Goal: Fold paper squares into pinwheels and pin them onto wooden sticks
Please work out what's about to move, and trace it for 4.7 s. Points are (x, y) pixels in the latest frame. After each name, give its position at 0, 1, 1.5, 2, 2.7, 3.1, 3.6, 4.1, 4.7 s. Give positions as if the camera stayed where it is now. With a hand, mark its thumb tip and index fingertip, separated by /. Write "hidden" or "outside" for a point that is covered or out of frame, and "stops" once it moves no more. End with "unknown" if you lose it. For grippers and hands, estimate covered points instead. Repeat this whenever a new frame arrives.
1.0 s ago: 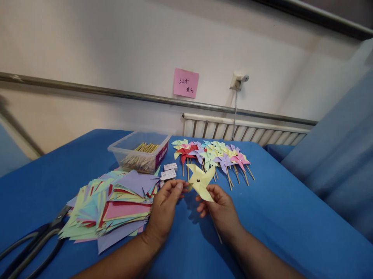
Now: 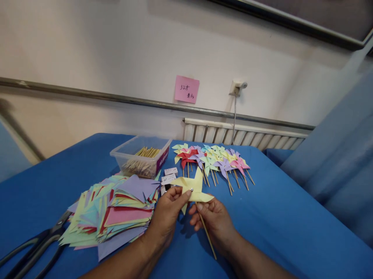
yellow paper pinwheel on a wooden stick: (192, 190) (183, 188) (180, 187) (191, 165) (188, 162) stops
left hand: (192, 192)/(191, 194) (185, 187)/(182, 191) (182, 185)/(180, 187) (188, 194)/(187, 191) (190, 202)/(190, 198) (190, 204)/(191, 199) (190, 204)/(191, 199) (192, 206)/(193, 202) (197, 220)/(201, 215)
right hand: (196, 203)/(196, 202) (187, 214)/(188, 214) (183, 227)/(191, 229) (194, 187)/(197, 195) (192, 183)/(195, 188) (193, 183)/(196, 190) (195, 187)/(194, 193) stops

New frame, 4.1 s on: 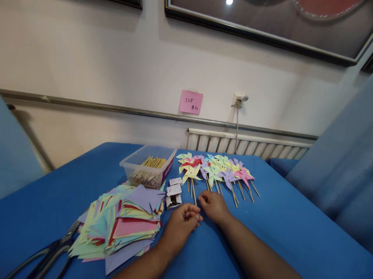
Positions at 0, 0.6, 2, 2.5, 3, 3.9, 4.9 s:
purple paper square: (145, 198) (145, 198) (151, 196) (143, 182) (209, 210) (203, 200) (196, 202)
left hand: (199, 218)/(200, 213) (204, 232)/(208, 227) (154, 202)/(156, 206) (146, 184)/(146, 182) (199, 222)/(208, 227) (194, 207)/(194, 203) (191, 203)/(190, 200)
right hand: (201, 198)/(200, 203) (201, 199)/(200, 203) (196, 222)/(194, 222) (193, 219)/(192, 221) (222, 190)/(205, 200) (211, 201)/(207, 193) (207, 204)/(202, 204)

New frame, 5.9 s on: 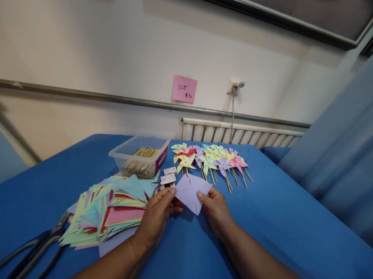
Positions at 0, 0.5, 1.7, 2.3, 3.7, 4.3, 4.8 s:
purple paper square: (192, 191) (190, 195) (189, 207) (188, 205) (192, 198) (192, 194) (181, 194)
left hand: (179, 190)/(182, 192) (178, 189)/(184, 187) (187, 196)/(189, 199) (186, 197)/(186, 194) (180, 190)/(191, 189) (187, 197)/(190, 194) (179, 190)/(179, 183)
right hand: (198, 194)/(196, 186) (200, 196)/(196, 191) (197, 200)/(193, 196) (203, 188)/(201, 189) (201, 191)/(199, 189) (203, 190)/(203, 191) (201, 197)/(205, 182)

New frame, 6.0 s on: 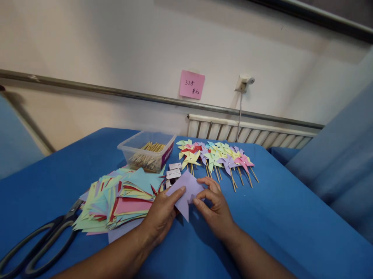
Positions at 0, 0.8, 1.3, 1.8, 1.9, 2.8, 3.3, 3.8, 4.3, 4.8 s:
purple paper square: (186, 192) (189, 195) (188, 195) (197, 213) (196, 209) (197, 195) (185, 190) (187, 191) (189, 195) (190, 196)
left hand: (187, 188)/(189, 183) (196, 200)/(199, 193) (194, 198)/(195, 197) (195, 213)/(198, 211) (195, 210)/(198, 207) (197, 193)/(195, 194) (185, 187)/(187, 180) (190, 191)/(185, 193) (194, 195)/(190, 199) (194, 195)/(189, 202)
right hand: (196, 201)/(195, 204) (196, 202)/(197, 207) (196, 201)/(197, 204) (192, 208)/(197, 199) (192, 205)/(197, 198) (200, 190)/(203, 186) (197, 212)/(185, 195) (194, 201)/(193, 204) (197, 197)/(198, 204) (197, 198)/(198, 204)

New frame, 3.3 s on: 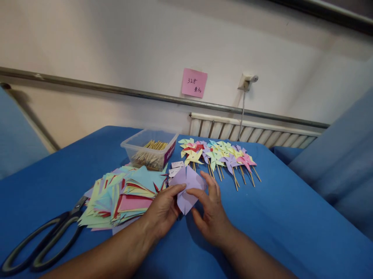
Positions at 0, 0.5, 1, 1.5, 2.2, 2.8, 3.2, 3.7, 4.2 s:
purple paper square: (188, 188) (189, 189) (191, 193) (192, 194) (191, 192) (201, 207) (200, 197) (200, 195) (189, 188)
left hand: (187, 185)/(190, 178) (192, 189)/(188, 191) (196, 193)/(193, 197) (196, 193)/(191, 200) (197, 193)/(194, 198) (201, 207)/(199, 197) (199, 194)/(198, 188) (201, 195)/(202, 194) (188, 187)/(190, 179)
right hand: (199, 209)/(188, 193) (196, 199)/(196, 202) (199, 195)/(201, 202) (200, 196)/(201, 202) (201, 195)/(202, 197) (199, 205)/(199, 193) (202, 190)/(206, 185) (203, 190)/(207, 184) (196, 210)/(190, 194)

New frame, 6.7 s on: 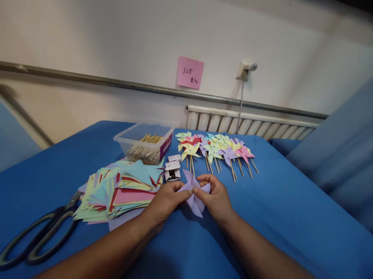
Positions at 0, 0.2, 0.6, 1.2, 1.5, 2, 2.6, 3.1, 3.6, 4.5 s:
purple paper square: (194, 192) (196, 186) (196, 184) (185, 184) (185, 183) (187, 185) (189, 186) (190, 188) (191, 190) (161, 161)
left hand: (194, 193)/(193, 192) (195, 188)/(196, 185) (197, 186)/(197, 185) (184, 182)/(187, 177) (185, 183)/(188, 176) (191, 186)/(193, 182) (194, 188)/(193, 190) (193, 188)/(195, 190) (195, 193)/(195, 187) (164, 163)/(163, 163)
right hand: (194, 189)/(199, 180) (199, 182)/(205, 176) (200, 181)/(206, 176) (201, 198)/(190, 184) (195, 199)/(188, 193) (194, 190)/(195, 195) (195, 188)/(197, 195) (202, 181)/(200, 182) (193, 192)/(196, 183) (186, 187)/(180, 186)

